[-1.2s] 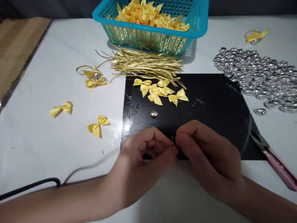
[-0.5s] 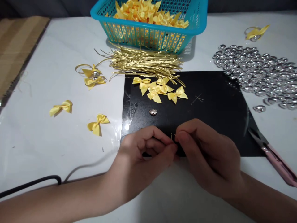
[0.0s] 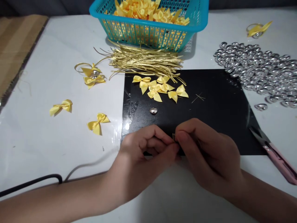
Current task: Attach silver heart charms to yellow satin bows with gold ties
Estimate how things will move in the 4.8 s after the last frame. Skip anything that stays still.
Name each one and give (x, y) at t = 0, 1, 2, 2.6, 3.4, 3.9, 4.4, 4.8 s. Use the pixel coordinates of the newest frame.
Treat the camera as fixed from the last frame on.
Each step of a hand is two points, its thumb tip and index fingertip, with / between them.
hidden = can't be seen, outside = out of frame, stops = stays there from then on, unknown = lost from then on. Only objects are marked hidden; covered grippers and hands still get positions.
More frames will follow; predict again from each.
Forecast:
thin sewing needle: (173, 138) (174, 138) (173, 138) (167, 129) hidden hidden (170, 132) (171, 131)
thin gold thread: (174, 134) hidden hidden hidden hidden (179, 137) (181, 134) (182, 131)
left hand: (177, 149)/(172, 152) (176, 149)/(173, 152) (176, 148)/(173, 152) (173, 137)/(169, 138) (172, 141)/(175, 139) (164, 133)/(167, 141) stops
right hand: (178, 136)/(179, 148) (178, 136)/(179, 148) (179, 135)/(179, 147) (182, 133)/(179, 144) (180, 135)/(175, 145) (173, 140)/(169, 138) (176, 137)/(170, 139) (183, 141)/(178, 108)

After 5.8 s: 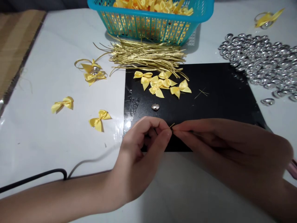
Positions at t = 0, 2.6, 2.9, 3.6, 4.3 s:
thin sewing needle: (172, 126) (177, 135) (177, 135) (178, 136) (172, 129)
left hand: (166, 130)/(168, 136) (176, 140)/(171, 143) (177, 141)/(172, 143) (177, 140)/(173, 143) (173, 135)/(172, 139)

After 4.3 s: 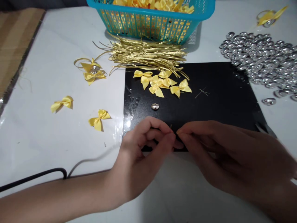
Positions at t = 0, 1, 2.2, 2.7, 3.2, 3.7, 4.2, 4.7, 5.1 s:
thin sewing needle: (171, 128) hidden (174, 131) (171, 127) (173, 127) (179, 136) stops
left hand: (172, 135)/(171, 139) (166, 134)/(172, 138) (165, 136)/(170, 143) (166, 132)/(168, 138) (171, 137)/(173, 135) (174, 143)/(176, 145) stops
right hand: (185, 133)/(178, 142) (174, 134)/(175, 147) unknown

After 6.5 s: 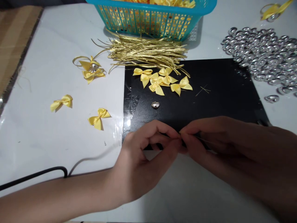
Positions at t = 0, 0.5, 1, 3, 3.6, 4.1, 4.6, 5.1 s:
thin gold thread: (200, 138) (199, 135) (198, 133) (191, 134) (190, 133) (183, 131) (172, 134) (155, 136)
left hand: (176, 143)/(177, 145) (176, 140)/(177, 143) (176, 141)/(178, 144) (166, 131)/(170, 140) (166, 131)/(172, 144) (162, 130)/(170, 144) (149, 136)/(159, 142) (118, 137)/(121, 143)
right hand: (189, 129)/(177, 134) (186, 133)/(179, 139) (182, 133)/(181, 138) (175, 144)/(177, 140) (174, 140)/(177, 145) (183, 132)/(184, 142) (183, 128)/(193, 143) (181, 127)/(194, 143)

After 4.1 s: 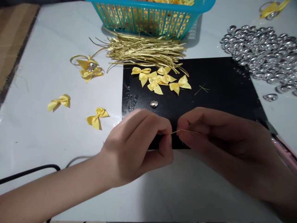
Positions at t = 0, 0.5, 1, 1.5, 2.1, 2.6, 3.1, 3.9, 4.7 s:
thin sewing needle: hidden hidden hidden hidden (181, 116) (183, 114) (175, 112) hidden hidden
thin gold thread: (181, 130) (170, 133) (152, 135) (137, 137) (126, 152) (130, 151) (154, 140) (172, 152) (190, 140)
left hand: (160, 129)/(168, 143) (147, 135)/(157, 142) (115, 136)/(118, 142) unknown
right hand: (181, 130)/(182, 141) (182, 127)/(191, 142) (179, 126)/(192, 142) (180, 126)/(193, 142) (180, 122)/(189, 137) (184, 120)/(192, 137) (177, 121)/(181, 136) unknown

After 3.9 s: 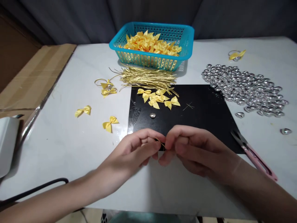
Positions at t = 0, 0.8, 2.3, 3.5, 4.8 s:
yellow satin bow: (172, 103) (172, 103) (172, 103) (180, 115) (166, 121)
thin sewing needle: hidden hidden hidden (207, 96) (178, 116)
thin gold thread: (161, 143) (172, 138) (219, 162) (196, 150) (190, 147)
left hand: (161, 143)/(166, 150) (166, 145)/(167, 157) unknown
right hand: (174, 140)/(169, 150) (181, 124)/(183, 131) (276, 67)/(224, 86) (211, 97)/(200, 96) (183, 118)/(180, 123)

